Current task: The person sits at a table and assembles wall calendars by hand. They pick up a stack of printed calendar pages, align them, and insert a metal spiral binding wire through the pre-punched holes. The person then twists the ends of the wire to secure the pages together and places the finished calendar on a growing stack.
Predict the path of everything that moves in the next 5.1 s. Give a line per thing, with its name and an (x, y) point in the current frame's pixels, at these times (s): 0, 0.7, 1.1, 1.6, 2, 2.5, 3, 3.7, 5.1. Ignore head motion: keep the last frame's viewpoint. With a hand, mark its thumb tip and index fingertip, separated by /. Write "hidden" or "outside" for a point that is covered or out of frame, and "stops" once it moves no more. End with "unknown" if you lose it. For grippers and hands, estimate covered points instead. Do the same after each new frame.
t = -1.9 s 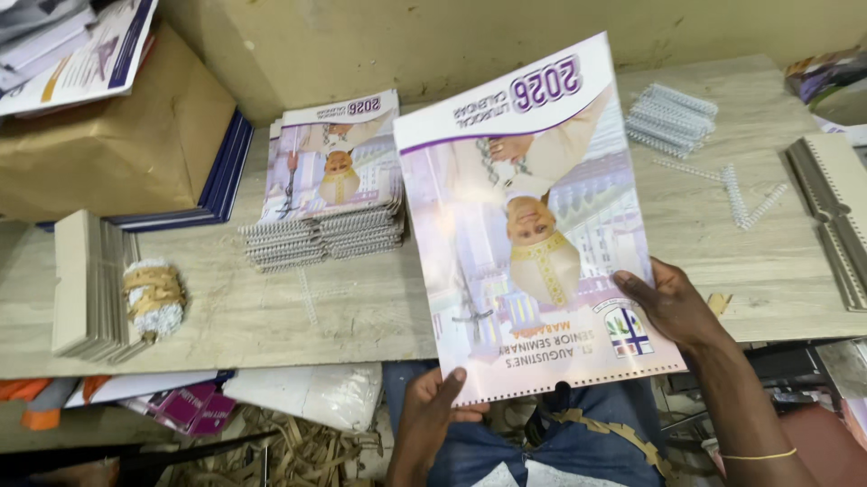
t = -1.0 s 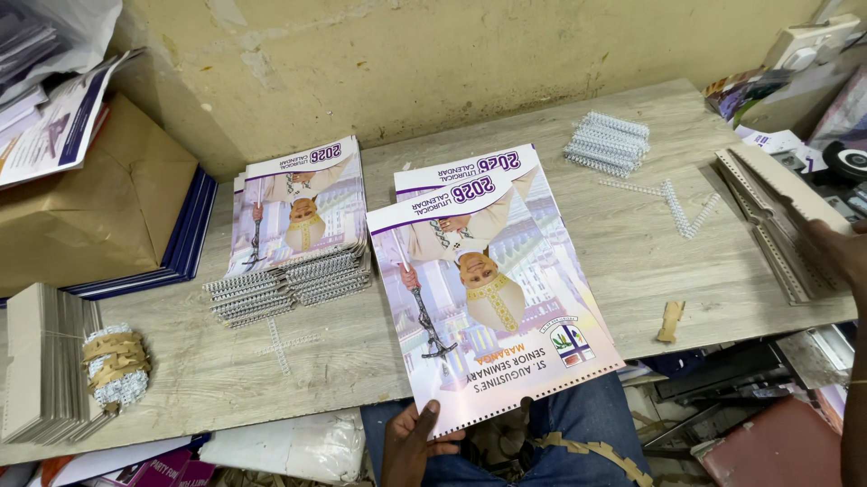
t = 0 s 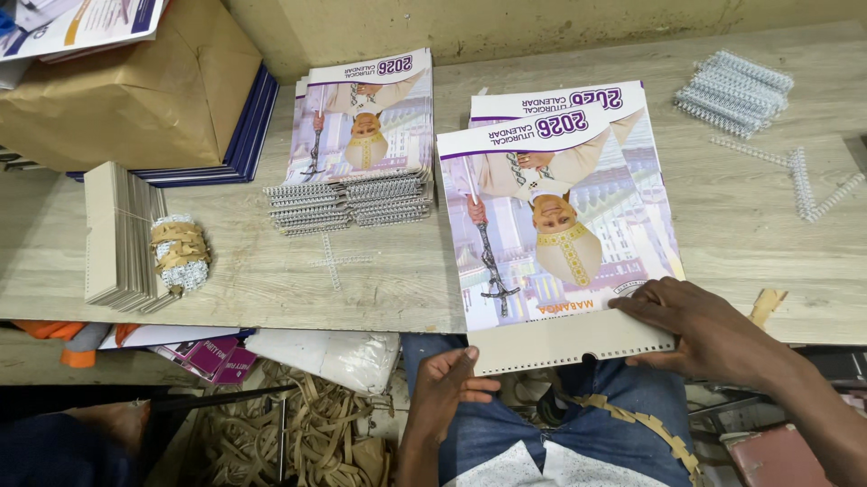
punched cardboard strip: (572, 341) (588, 340) (584, 337) (582, 340) (587, 334) (602, 336) (604, 335) (604, 335) (589, 330)
white binding wire: (749, 152) (756, 148) (603, 258) (510, 373) (538, 362) (536, 364) (538, 360) (530, 363) (519, 356)
white binding wire: (802, 184) (802, 184) (802, 184) (802, 184) (802, 184) (802, 184) (802, 184) (813, 169) (700, 201)
left hand: (476, 356)/(487, 360) (475, 355)/(484, 357) (478, 353)/(488, 352) (482, 354)/(493, 355) (503, 368)/(503, 355) (507, 365)/(506, 355) (512, 360)/(507, 350) (541, 353)/(556, 371) (529, 351)/(542, 371)
right hand: (634, 371)/(613, 310) (730, 162)/(733, 155) (623, 283)/(603, 257) (518, 389)/(505, 379) (534, 395)/(533, 406) (569, 357)/(583, 368) (577, 346)/(571, 381) (793, 169)/(864, 193) (708, 226)/(703, 227)

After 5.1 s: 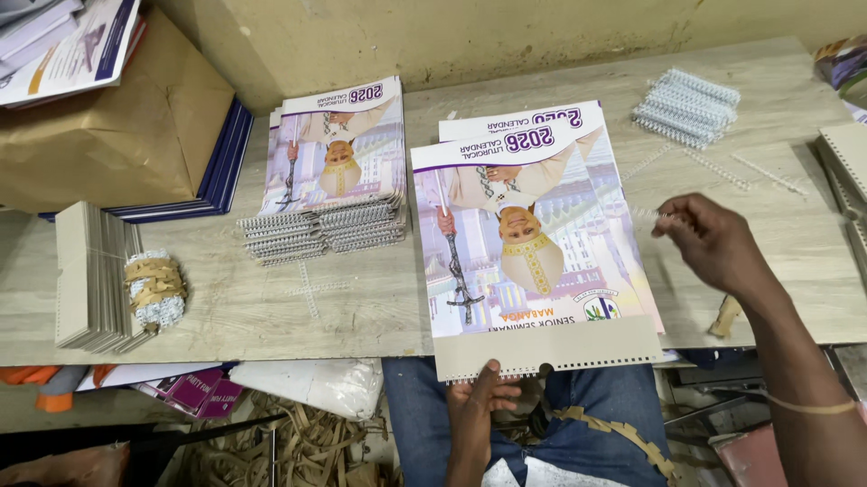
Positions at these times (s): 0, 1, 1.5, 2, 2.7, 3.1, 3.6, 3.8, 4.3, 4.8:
white binding wire: (650, 215) (589, 412) (589, 364) (592, 371) (634, 365) (620, 391) (603, 360) stops
left hand: (500, 371)/(515, 390) (572, 378)/(572, 384) (560, 369)/(568, 377) (548, 358)/(565, 370) (549, 358)/(571, 368) (548, 360)/(569, 371) (549, 359)/(576, 375) (549, 360)/(573, 375) (566, 368)/(568, 372) (562, 370)/(566, 374)
right hand: (660, 238)/(656, 239) (578, 409)/(599, 436) (590, 370)/(588, 379) (594, 381)/(586, 380) (609, 371)/(616, 395) (615, 389)/(592, 404) (583, 361)/(582, 366) (581, 362)/(584, 357) (592, 369)/(618, 410) (602, 358)/(589, 375)

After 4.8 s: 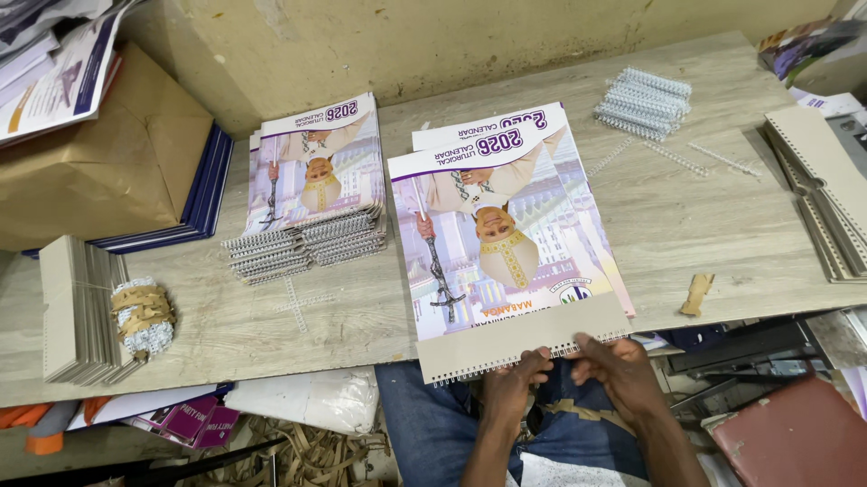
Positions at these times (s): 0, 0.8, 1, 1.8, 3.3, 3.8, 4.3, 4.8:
2026 liturgical calendar: (500, 243) (503, 243) (509, 249) (495, 237) (521, 274) (270, 175) (311, 168) (313, 166)
2026 liturgical calendar: (490, 124) (490, 124) (490, 124) (490, 124) (490, 124) (490, 124) (490, 124) (514, 218)
punched cardboard strip: (523, 338) (524, 338) (531, 335) (523, 267) (534, 383) (266, 218) hidden hidden
white binding wire: (473, 373) (472, 373) (478, 375) (478, 288) (475, 407) (214, 248) (278, 229) hidden
white binding wire: (583, 346) (585, 348) (592, 335) (579, 224) (594, 408) (328, 226) (346, 215) hidden
left hand: (546, 360)/(551, 365) (543, 365)/(549, 371) (496, 386)/(502, 395) (472, 306)/(469, 309) (453, 395)/(443, 434) (192, 240)/(204, 260) (275, 219)/(275, 242) (574, 333)/(555, 328)
right hand: (585, 346)/(574, 364) (585, 343)/(575, 368) (598, 329)/(597, 368) (564, 224)/(569, 263) (591, 399)/(579, 425) (324, 222)/(322, 246) (336, 232)/(335, 233) (482, 423)/(481, 437)

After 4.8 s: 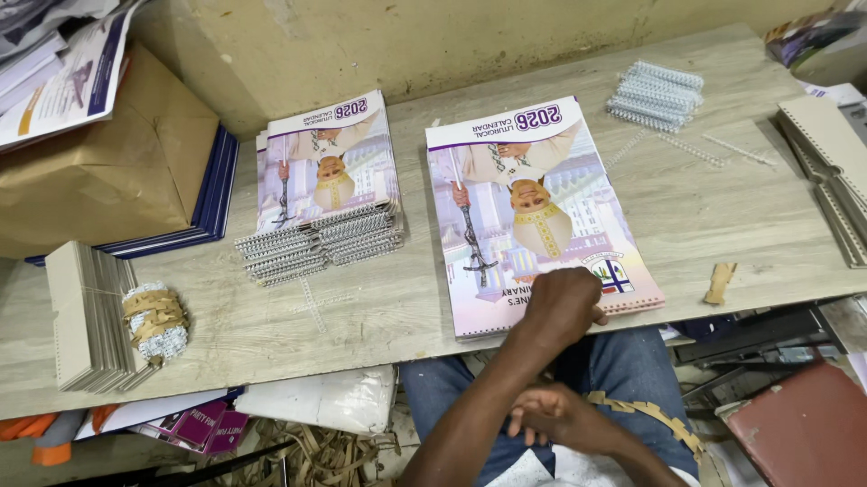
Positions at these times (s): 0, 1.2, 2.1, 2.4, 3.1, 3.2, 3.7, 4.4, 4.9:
2026 liturgical calendar: (534, 214) (550, 247) (541, 252) (543, 245) (542, 241) (541, 242) (545, 241) stops
punched cardboard strip: (832, 152) (832, 152) outside (721, 297) (585, 336) (583, 334) (580, 335) (574, 343) (576, 336)
white binding wire: (625, 150) (625, 150) (625, 150) (625, 150) (625, 150) (625, 150) (629, 148) (522, 374) (516, 378)
left hand: (603, 328)/(584, 323) (481, 369)/(483, 370) (479, 376)/(484, 384) (483, 372)/(487, 368) (476, 377)/(483, 374) (475, 376)/(484, 375) (475, 376)/(484, 373) (482, 373)/(493, 379) (502, 382)/(499, 371)
right hand: (515, 422)/(514, 436) (759, 262)/(746, 258) outside (723, 331)/(704, 276) (653, 367)/(626, 327) (648, 366)/(623, 325) (619, 163)/(615, 156) (537, 389)/(506, 385) (536, 415)/(518, 396)

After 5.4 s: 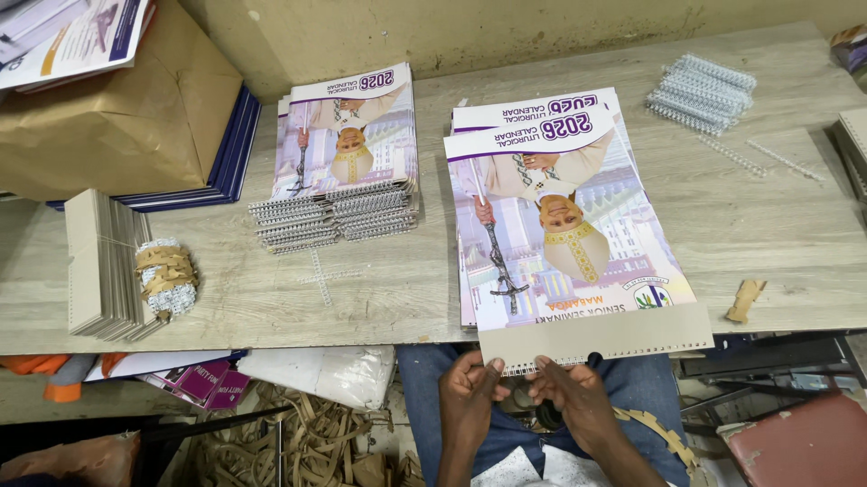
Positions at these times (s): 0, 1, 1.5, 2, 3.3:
punched cardboard strip: (593, 337) (595, 326) (573, 338) (563, 338) (564, 325)
white binding wire: (531, 369) (541, 360) (515, 367) (508, 363) (514, 353)
white binding wire: (733, 156) (733, 156) (738, 150) (708, 228) (631, 338)
left hand: (502, 369)/(499, 362) (519, 361)/(493, 358) (525, 361)/(541, 377) (546, 354)/(554, 373) (592, 350)/(594, 362)
right hand: (543, 367)/(540, 391) (574, 338)/(581, 390) (720, 147)/(725, 160) (707, 255)/(701, 231) (615, 344)/(611, 361)

